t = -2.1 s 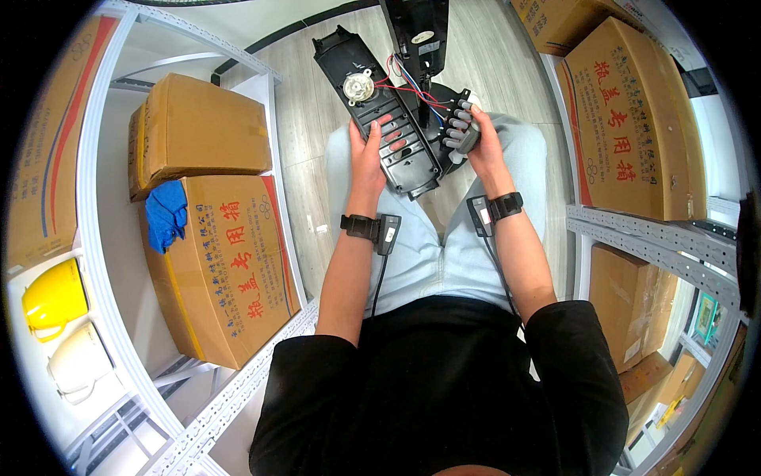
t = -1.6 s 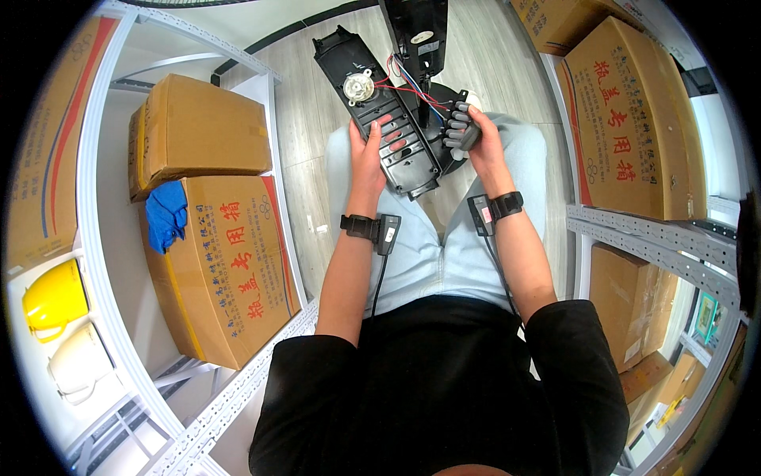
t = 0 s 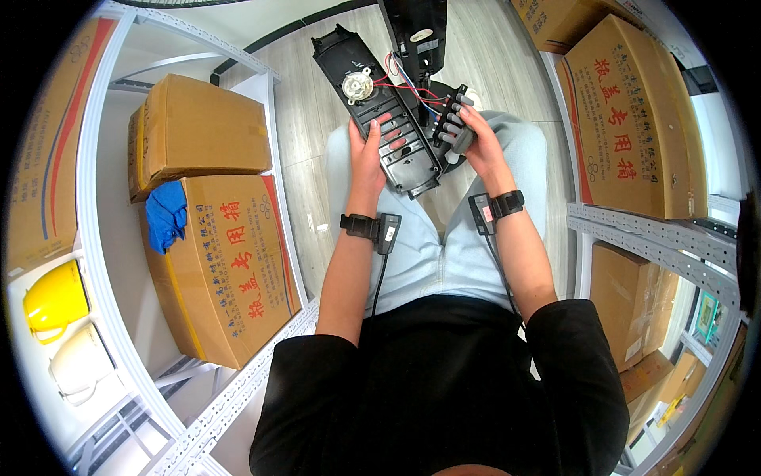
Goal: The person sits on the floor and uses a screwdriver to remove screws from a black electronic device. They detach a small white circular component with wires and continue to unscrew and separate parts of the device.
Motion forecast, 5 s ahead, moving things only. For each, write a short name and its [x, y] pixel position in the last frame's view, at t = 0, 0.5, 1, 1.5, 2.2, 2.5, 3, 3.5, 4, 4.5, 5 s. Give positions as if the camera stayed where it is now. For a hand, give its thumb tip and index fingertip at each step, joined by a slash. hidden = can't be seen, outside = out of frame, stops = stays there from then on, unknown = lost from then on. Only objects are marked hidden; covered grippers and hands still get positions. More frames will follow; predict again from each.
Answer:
gray push-button switch assembly: [449, 117] [471, 112] [453, 113] [444, 114] [439, 118] [438, 120] [437, 123] [437, 124] hidden hidden hidden
gray-handled screwdriver: [455, 152] [457, 145] [456, 151] [458, 155] [459, 158] [459, 158] [460, 161] [460, 161] [460, 153] [472, 126] [505, 127]
right hand: [462, 107]/[452, 99] [488, 103]/[470, 94] [467, 106]/[454, 97] [458, 111]/[452, 115] [452, 113]/[446, 116] [451, 114]/[447, 118] [448, 117]/[446, 119] [452, 117]/[445, 114] [466, 105]/[455, 110] [495, 99]/[485, 97] [563, 114]/[526, 96]

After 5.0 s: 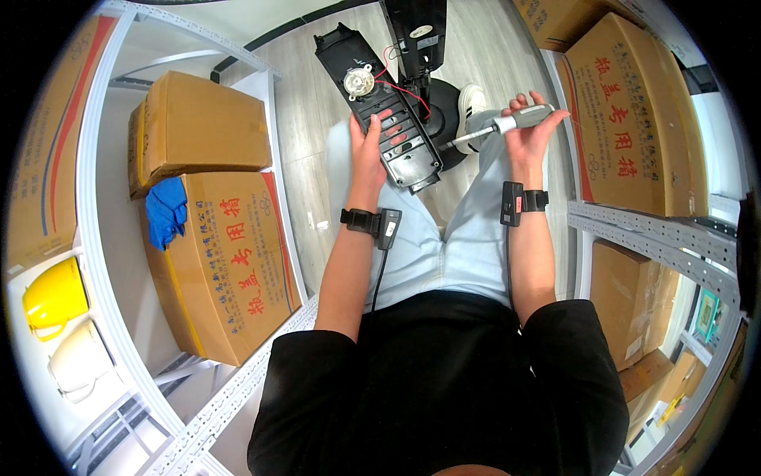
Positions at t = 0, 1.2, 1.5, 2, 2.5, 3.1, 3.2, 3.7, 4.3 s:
gray-handled screwdriver: [505, 124] [446, 113] [447, 116] [452, 112] [453, 111] [466, 108] [466, 108] [478, 114] [474, 112]
right hand: [563, 111]/[527, 93] [488, 103]/[474, 97] [488, 103]/[473, 97] [497, 100]/[479, 97] [500, 100]/[481, 97] [517, 99]/[497, 96] [519, 100]/[498, 96] [536, 105]/[497, 100] [532, 103]/[496, 100]

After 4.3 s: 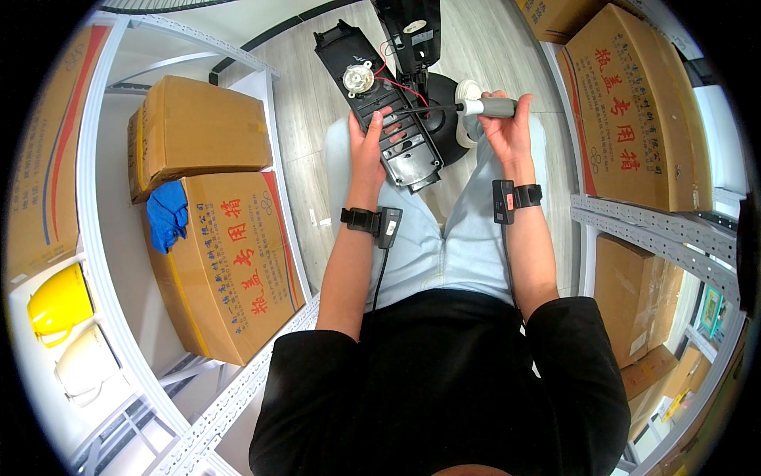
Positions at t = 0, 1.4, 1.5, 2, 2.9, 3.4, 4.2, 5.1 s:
gray-handled screwdriver: [472, 107] [460, 125] [460, 125] [476, 111] hidden hidden [458, 118] [458, 134]
round white timer with wires: [358, 79] [359, 78] [359, 78] [359, 75] [362, 77] [370, 76] [438, 63] [448, 84]
right hand: [531, 97]/[495, 95] [514, 92]/[497, 104] [514, 92]/[498, 104] [535, 85]/[521, 89] [361, 91]/[363, 56] [365, 91]/[376, 60] [450, 61]/[433, 48] [465, 82]/[444, 65]

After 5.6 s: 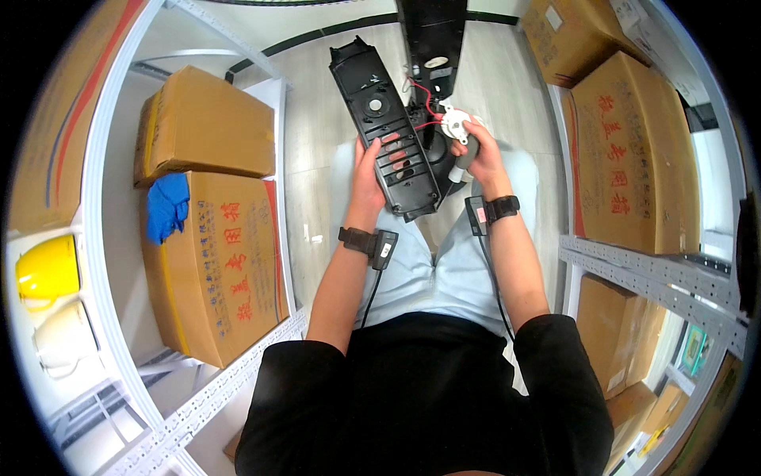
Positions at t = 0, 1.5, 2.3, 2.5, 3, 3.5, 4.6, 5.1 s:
black slotted plastic panel: [386, 129] [190, 248] [182, 259] stops
gray-handled screwdriver: [459, 170] [465, 163] [454, 168] [451, 176] [457, 161] [458, 138] [468, 143] [449, 174]
round white timer with wires: [455, 124] [467, 114] [451, 119] [439, 126] [418, 121] [393, 113] [396, 118] [415, 120]
left hand: [376, 139]/[379, 130] [184, 255]/[193, 263] [357, 129]/[344, 115] [421, 126]/[416, 108] [415, 124]/[411, 109] [392, 112]/[392, 98] [392, 117]/[393, 100] [414, 131]/[409, 107]
right hand: [467, 122]/[452, 111] [477, 113]/[465, 110] [464, 120]/[453, 114] [449, 129]/[440, 119] [466, 123]/[460, 120] [522, 130]/[488, 131] [526, 133]/[502, 133] [436, 128]/[436, 133]

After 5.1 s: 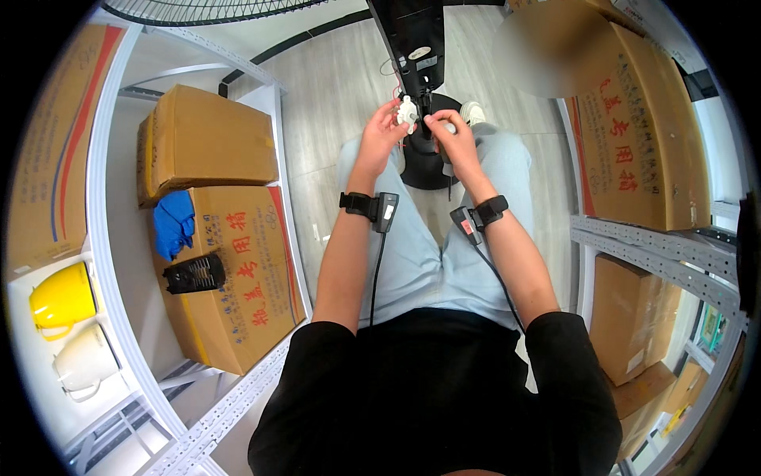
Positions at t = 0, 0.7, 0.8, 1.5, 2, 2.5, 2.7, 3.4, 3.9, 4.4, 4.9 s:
round white timer with wires: [408, 113] [422, 121] stops
left hand: [408, 124]/[401, 100] [421, 133]/[415, 101] [423, 136]/[415, 101] [423, 143]/[417, 102] [420, 133]/[410, 100] stops

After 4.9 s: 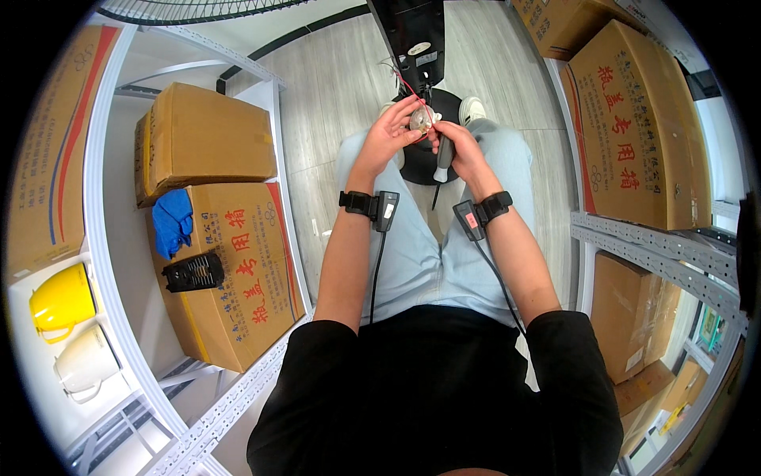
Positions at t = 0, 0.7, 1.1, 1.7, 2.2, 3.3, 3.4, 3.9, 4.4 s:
gray-handled screwdriver: [442, 169] [444, 165] [444, 161] [441, 167] [439, 165] [458, 134] [461, 130] [452, 118] [436, 120]
round white timer with wires: [422, 119] [419, 115] [419, 114] [421, 119] [415, 114] [389, 106] [384, 103] [380, 102] [374, 99]
left hand: [420, 132]/[414, 97] [418, 128]/[407, 96] [417, 126]/[408, 97] [419, 130]/[412, 98] [400, 113]/[410, 99] [385, 109]/[387, 98] [382, 109]/[382, 97] [378, 109]/[378, 97] [375, 107]/[367, 95]
right hand: [436, 122]/[427, 127] [429, 125]/[425, 122] [430, 122]/[427, 120] [433, 119]/[425, 126] [432, 119]/[421, 123] [502, 106]/[473, 116] [515, 108]/[482, 113] [514, 108]/[480, 109] [486, 134]/[463, 113]

